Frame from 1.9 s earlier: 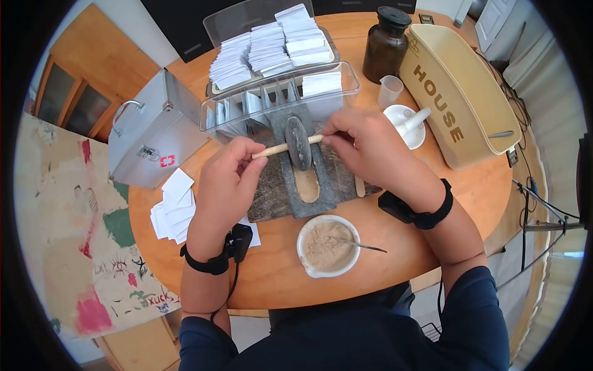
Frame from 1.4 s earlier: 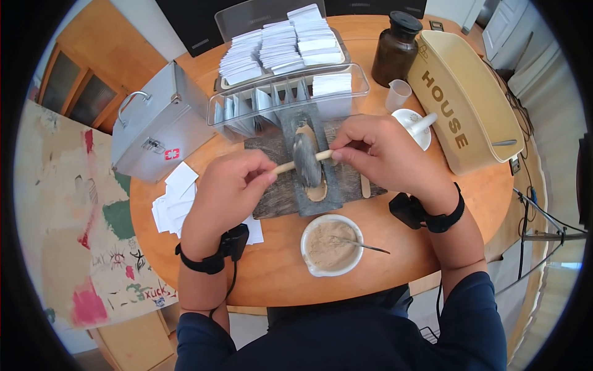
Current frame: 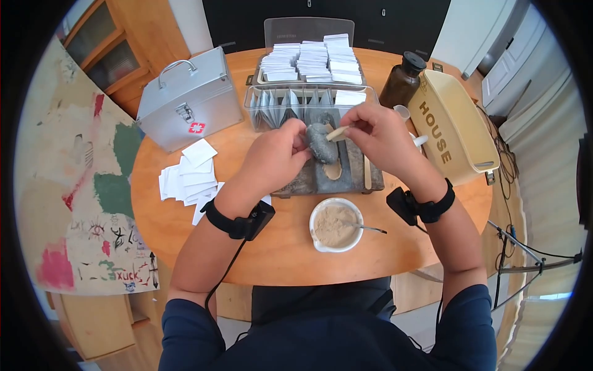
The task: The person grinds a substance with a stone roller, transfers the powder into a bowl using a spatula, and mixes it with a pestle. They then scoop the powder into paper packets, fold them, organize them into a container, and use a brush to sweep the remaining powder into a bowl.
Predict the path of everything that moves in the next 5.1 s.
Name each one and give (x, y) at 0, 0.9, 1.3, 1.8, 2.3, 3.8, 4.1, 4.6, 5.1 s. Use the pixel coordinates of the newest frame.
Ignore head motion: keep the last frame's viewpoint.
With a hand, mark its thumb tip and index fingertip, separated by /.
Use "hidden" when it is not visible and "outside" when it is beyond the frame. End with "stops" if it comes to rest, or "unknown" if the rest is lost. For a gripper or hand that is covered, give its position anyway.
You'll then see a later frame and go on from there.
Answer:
stone roller wheel with wooden axle: (321, 143) (290, 149) (291, 156) (286, 160) (289, 157) stops
left hand: (306, 153)/(304, 139) (295, 174)/(286, 133) (292, 176)/(284, 139) (287, 183)/(280, 146) (288, 178)/(277, 136) (311, 190)/(305, 176) (314, 186)/(302, 167) (315, 185)/(304, 172) (312, 187)/(304, 176)
right hand: (349, 129)/(345, 125) (298, 130)/(292, 124) (307, 127)/(298, 123) (338, 127)/(330, 107) (393, 173)/(393, 169) (386, 195)/(383, 191) (362, 160)/(358, 155) (382, 194)/(377, 180) (379, 195)/(369, 187)

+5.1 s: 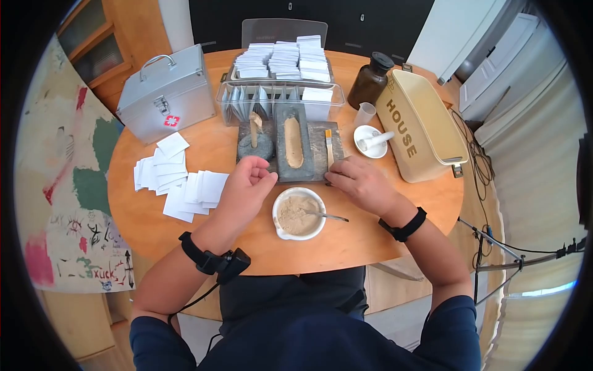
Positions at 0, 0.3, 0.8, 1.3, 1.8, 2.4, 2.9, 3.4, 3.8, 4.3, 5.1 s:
small wooden-handled brush: (330, 152) (347, 142) (321, 145) (313, 134) (303, 107) (302, 115) (303, 111) (305, 117) (300, 119) (301, 122) (312, 129)
left hand: (275, 175)/(268, 166) (279, 173)/(273, 168) (281, 170)/(268, 178) stops
right hand: (341, 185)/(332, 177) (356, 149)/(351, 142) (343, 121)/(338, 117) (328, 112)/(325, 109) (317, 106)/(318, 98) (313, 117)/(311, 111) (316, 109)/(315, 104) (320, 118)/(317, 112) (306, 117)/(306, 110) (305, 121)/(305, 115) (320, 112)/(318, 112)

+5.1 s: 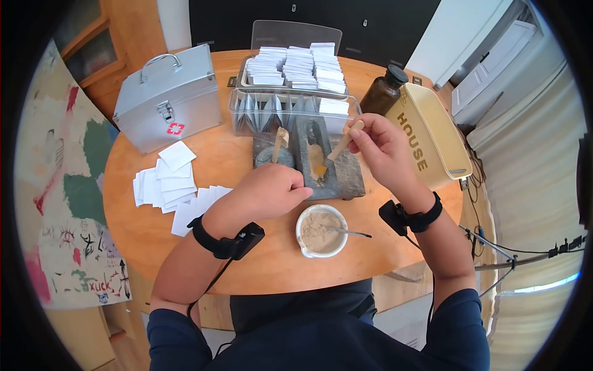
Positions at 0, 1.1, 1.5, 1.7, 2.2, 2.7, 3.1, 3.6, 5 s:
small wooden-handled brush: (340, 147) (334, 143) (332, 145) (336, 128) (329, 123) (335, 145) (334, 149) (331, 150) (330, 126)
right hand: (352, 132)/(349, 132) (345, 127)/(342, 127) (342, 128)/(339, 127) (348, 116)/(346, 114) (345, 122)/(344, 118) (350, 129)/(348, 125) (345, 135)/(344, 131) (343, 135)/(341, 132) (345, 119)/(345, 115)

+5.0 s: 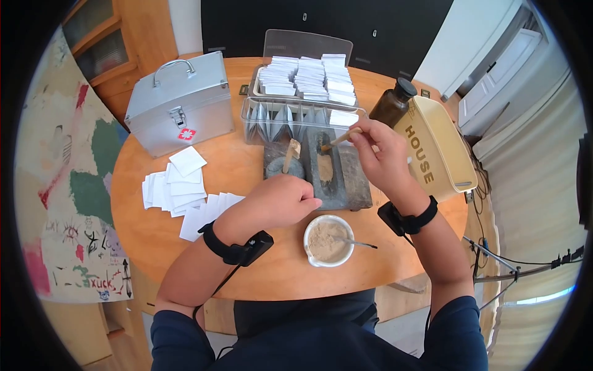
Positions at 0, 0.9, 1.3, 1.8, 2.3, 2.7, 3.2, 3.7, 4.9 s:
small wooden-handled brush: (341, 139) (341, 131) (338, 138) (341, 138) (342, 157) (342, 155) (341, 146) (340, 137) (342, 132)
right hand: (356, 133)/(355, 129) (361, 125)/(360, 121) (354, 133)/(352, 128) (355, 134)/(354, 131) (355, 145)/(354, 140) (351, 145)/(351, 142) (352, 139)/(352, 134) (354, 136)/(353, 131) (357, 135)/(356, 131)

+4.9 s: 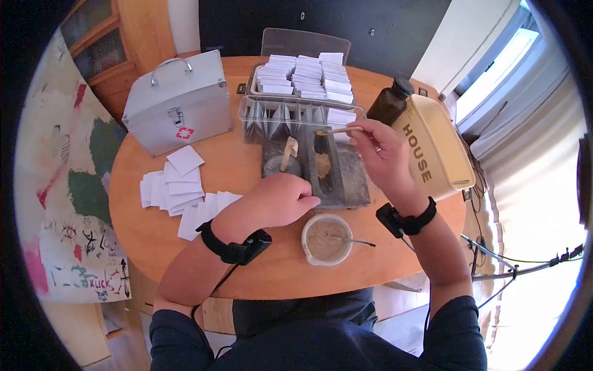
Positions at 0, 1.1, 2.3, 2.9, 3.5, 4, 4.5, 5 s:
small wooden-handled brush: (339, 131) (354, 142) (416, 210) (400, 246) (409, 232) (416, 236) (421, 232) (424, 222)
left hand: (316, 202)/(302, 203) (315, 201)/(303, 202) (312, 199)/(297, 205) (312, 199)/(298, 207) (311, 199)/(297, 207) (310, 200)/(297, 207) (310, 199)/(297, 207) (300, 208)/(285, 212)
right hand: (354, 133)/(353, 130) (378, 137)/(377, 137) (435, 209)/(434, 204) (414, 247)/(412, 249) (419, 239)/(417, 243) (428, 239)/(426, 242) (433, 239)/(431, 240) (433, 235)/(432, 236)

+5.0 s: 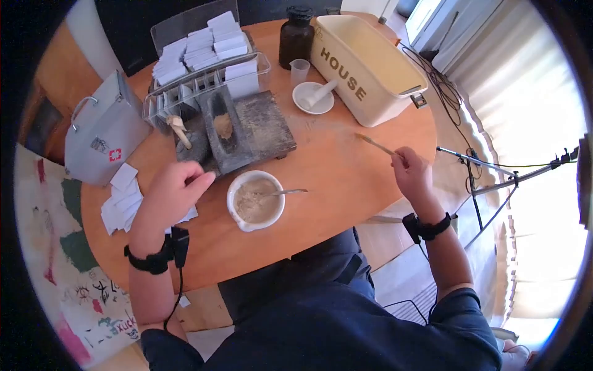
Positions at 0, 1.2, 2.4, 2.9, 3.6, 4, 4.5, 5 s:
small wooden-handled brush: (378, 146) (384, 142) (340, 132) (312, 113) (271, 96) (275, 96) (274, 100) (291, 92)
white bowl of powder with spoon: (256, 200) (256, 200) (245, 219) (233, 238) (230, 244) (228, 243) (240, 238) (262, 205)
left hand: (210, 178)/(200, 188) (241, 219)/(228, 187) (231, 241)/(224, 200) (217, 260)/(210, 218) (213, 265)/(207, 221) (213, 265)/(208, 221) (222, 258)/(219, 216) (246, 219)/(244, 187)
right hand: (394, 158)/(394, 158) (396, 156)/(396, 156) (363, 137)/(365, 138) (334, 123)/(335, 121) (295, 99)/(296, 98) (298, 100)/(298, 99) (302, 98)/(300, 94) (314, 91)/(316, 93)

